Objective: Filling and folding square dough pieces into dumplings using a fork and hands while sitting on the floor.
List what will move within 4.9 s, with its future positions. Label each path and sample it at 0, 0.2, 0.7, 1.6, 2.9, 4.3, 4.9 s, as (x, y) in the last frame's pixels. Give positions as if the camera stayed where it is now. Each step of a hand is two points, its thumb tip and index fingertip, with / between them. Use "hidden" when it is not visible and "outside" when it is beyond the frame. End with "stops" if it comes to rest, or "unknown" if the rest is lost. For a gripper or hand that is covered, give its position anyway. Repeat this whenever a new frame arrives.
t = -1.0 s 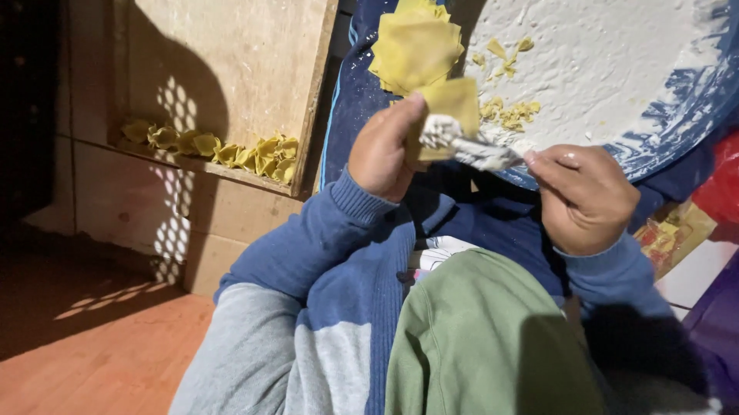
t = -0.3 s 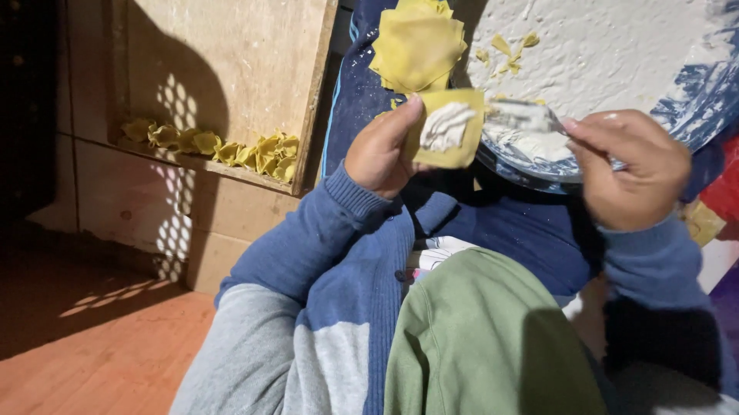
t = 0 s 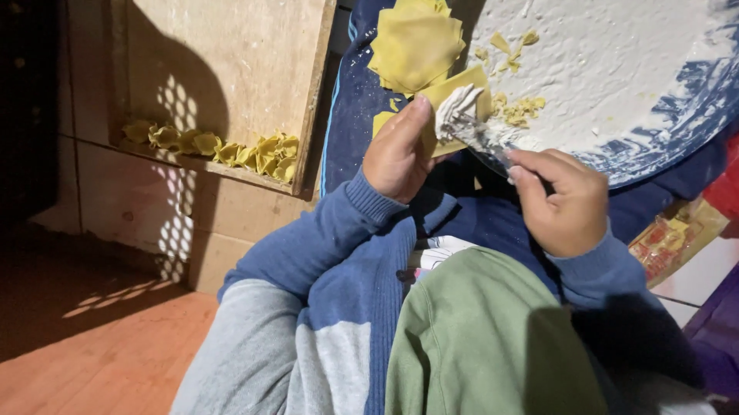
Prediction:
metal fork: (491, 145) (477, 159) (479, 138) (539, 141) (519, 158) (498, 171) (538, 156)
yellow square dough wrapper: (454, 111) (447, 118) (442, 114) (408, 100) (458, 186) (462, 169) (465, 159)
left hand: (423, 103)/(454, 96) (418, 103)/(443, 107) (412, 101)/(447, 94) (366, 77)/(401, 65) (456, 120)/(472, 131) (459, 120)/(498, 151) (438, 119)/(482, 127)
right hand: (518, 165)/(509, 153) (505, 172)/(488, 164) (511, 156)/(498, 144) (562, 143)/(564, 165) (582, 151)/(555, 138) (492, 150)/(494, 154) (490, 148)/(496, 146)

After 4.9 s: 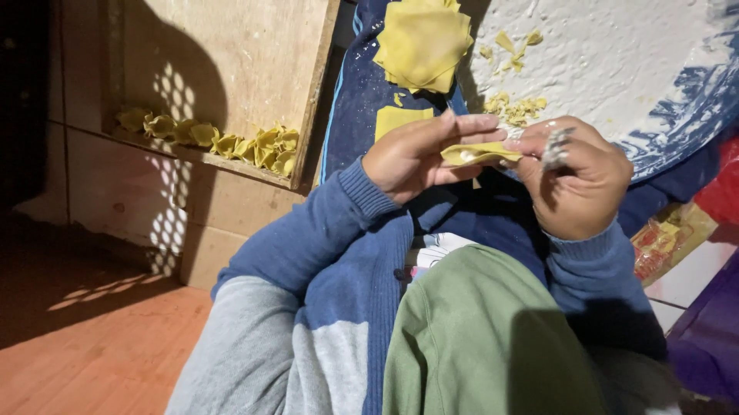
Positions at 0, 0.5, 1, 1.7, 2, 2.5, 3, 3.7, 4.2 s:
metal fork: (554, 153) (532, 167) (511, 180) (551, 121) (540, 119) (539, 129) (509, 142) (539, 107) (536, 110)
yellow square dough wrapper: (479, 154) (477, 159) (474, 165) (481, 157) (485, 149) (494, 146) (474, 149) (244, 100) hidden
left hand: (454, 113)/(496, 123) (473, 151)/(492, 135) (473, 161)/(479, 142) (467, 156)/(478, 141) (475, 151)/(474, 124) (483, 165)/(496, 133) (472, 158)/(481, 125) (246, 96)/(238, 101) (242, 123)/(234, 133)
right hand: (505, 144)/(512, 142) (481, 159)/(492, 149) (477, 155)/(483, 160) (511, 149)/(511, 154) (484, 173)/(507, 142) (495, 148)/(512, 134) (483, 150)/(490, 138) (521, 122)/(529, 142) (518, 127)/(521, 138)

